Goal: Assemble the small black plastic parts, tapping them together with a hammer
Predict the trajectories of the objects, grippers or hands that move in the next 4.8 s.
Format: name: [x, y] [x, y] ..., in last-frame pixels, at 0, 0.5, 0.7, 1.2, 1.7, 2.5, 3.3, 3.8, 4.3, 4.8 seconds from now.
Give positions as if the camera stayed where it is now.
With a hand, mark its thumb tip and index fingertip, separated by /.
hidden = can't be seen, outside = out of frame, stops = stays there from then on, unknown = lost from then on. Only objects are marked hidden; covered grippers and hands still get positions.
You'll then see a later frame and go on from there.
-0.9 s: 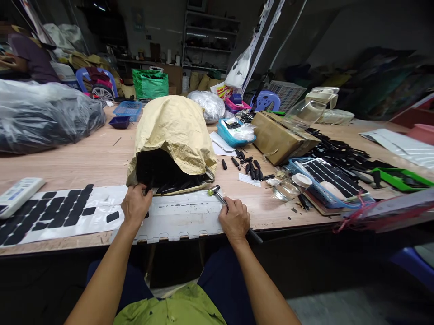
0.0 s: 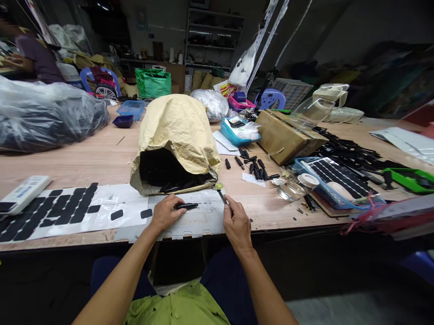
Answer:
small hammer with yellow tip and black grip: [235, 217] [218, 229] [219, 228] [224, 221] [243, 212] stops
black plastic plug: hidden hidden hidden hidden hidden hidden hidden [161, 186] [188, 204] [187, 206]
left hand: [184, 209]/[184, 205] [184, 209]/[185, 204] [184, 209]/[185, 204] [184, 209]/[184, 206] [184, 208]/[184, 205] [183, 244]/[185, 240] [191, 231]/[193, 236] [164, 186]/[162, 187] [185, 205]/[187, 204] [186, 208]/[185, 205]
right hand: [227, 206]/[223, 196] [206, 216]/[199, 203] [205, 215]/[199, 203] [212, 209]/[208, 200] [229, 198]/[228, 194] stops

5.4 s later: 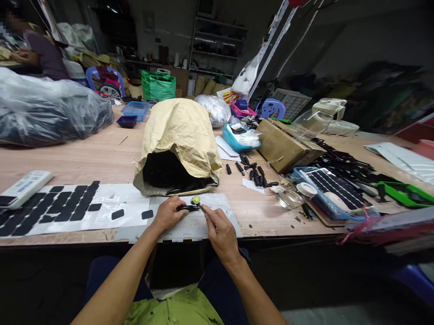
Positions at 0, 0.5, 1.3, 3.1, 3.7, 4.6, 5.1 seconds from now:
small hammer with yellow tip and black grip: [221, 229] [216, 234] [242, 215] stops
black plastic plug: hidden hidden hidden hidden [175, 188] [188, 208] [187, 208]
right hand: [208, 215]/[202, 205] [203, 217]/[196, 206] [230, 202]/[228, 198] stops

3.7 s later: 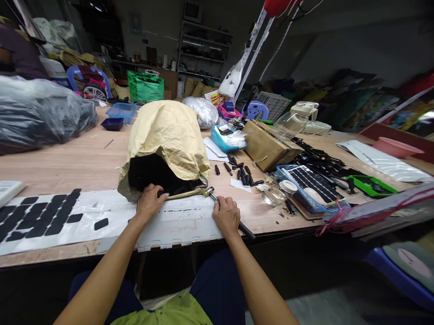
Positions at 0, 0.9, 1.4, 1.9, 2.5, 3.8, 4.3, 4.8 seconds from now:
small hammer with yellow tip and black grip: [230, 214] [230, 213] [231, 214] [227, 232] [212, 236] [232, 222] stops
black plastic plug: [163, 192] [177, 212] [176, 212] [176, 212] [176, 211] [176, 212] [177, 270] hidden
left hand: [166, 194]/[164, 192] [179, 214]/[178, 211] [178, 214]/[178, 210] [178, 213]/[179, 209] [178, 214]/[180, 209] [178, 214]/[179, 212] [179, 273]/[178, 268] unknown
right hand: [217, 203]/[218, 200] [217, 203]/[218, 200] [217, 202]/[217, 199] [217, 212]/[213, 208] [201, 219]/[195, 208] [219, 208]/[219, 203] stops

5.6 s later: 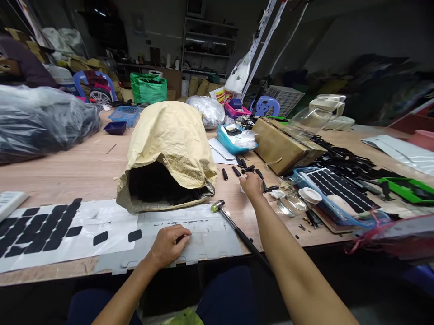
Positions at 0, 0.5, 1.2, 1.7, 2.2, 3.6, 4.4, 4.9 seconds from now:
black plastic plug: [236, 172] [238, 168] [181, 225] [177, 223] [176, 222] [178, 233] stops
left hand: [188, 237]/[192, 238] [188, 236]/[193, 237] [186, 227]/[188, 218] [183, 224]/[185, 218] [182, 224]/[184, 217] [183, 222]/[184, 226] stops
right hand: [241, 177]/[244, 173] [241, 174]/[242, 173] [190, 228]/[185, 219] [194, 225]/[192, 218] [197, 222]/[196, 214] [190, 223]/[189, 217] [184, 223]/[183, 218] [185, 219]/[185, 222]

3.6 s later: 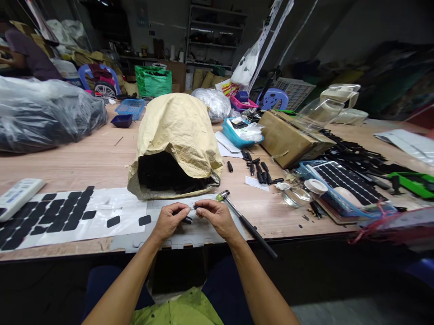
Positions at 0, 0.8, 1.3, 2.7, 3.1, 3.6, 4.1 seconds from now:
black plastic plug: [186, 218] [187, 217] [188, 216] [184, 210] [186, 209] [187, 208] [184, 211]
left hand: [191, 209]/[191, 213] [191, 208]/[191, 212] [190, 206]/[192, 211] [182, 205]/[187, 206] [182, 204]/[187, 206] [182, 200]/[186, 205] [182, 201]/[186, 209]

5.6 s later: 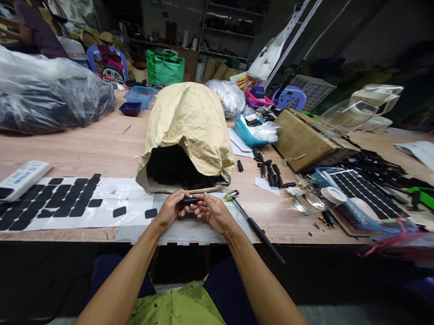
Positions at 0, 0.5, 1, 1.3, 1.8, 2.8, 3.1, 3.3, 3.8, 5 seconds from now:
black plastic plug: [191, 201] [196, 203] [196, 205] [196, 206] [195, 208] [198, 208] [197, 206] [200, 221] hidden hidden
left hand: [187, 193]/[189, 198] [197, 209]/[193, 199] [197, 210]/[195, 202] [197, 209]/[198, 203] [192, 208]/[195, 206] [196, 206]/[197, 205] [194, 202]/[195, 213] [196, 214]/[199, 230] [182, 242]/[177, 254] [193, 181]/[193, 182]
right hand: [203, 193]/[193, 197] [206, 200]/[203, 200] [207, 204]/[203, 202] [204, 209]/[201, 201] [199, 210]/[196, 208] [201, 214]/[201, 204] [205, 214]/[204, 200] [206, 212]/[204, 200] [207, 211]/[204, 202] [240, 209]/[240, 205]

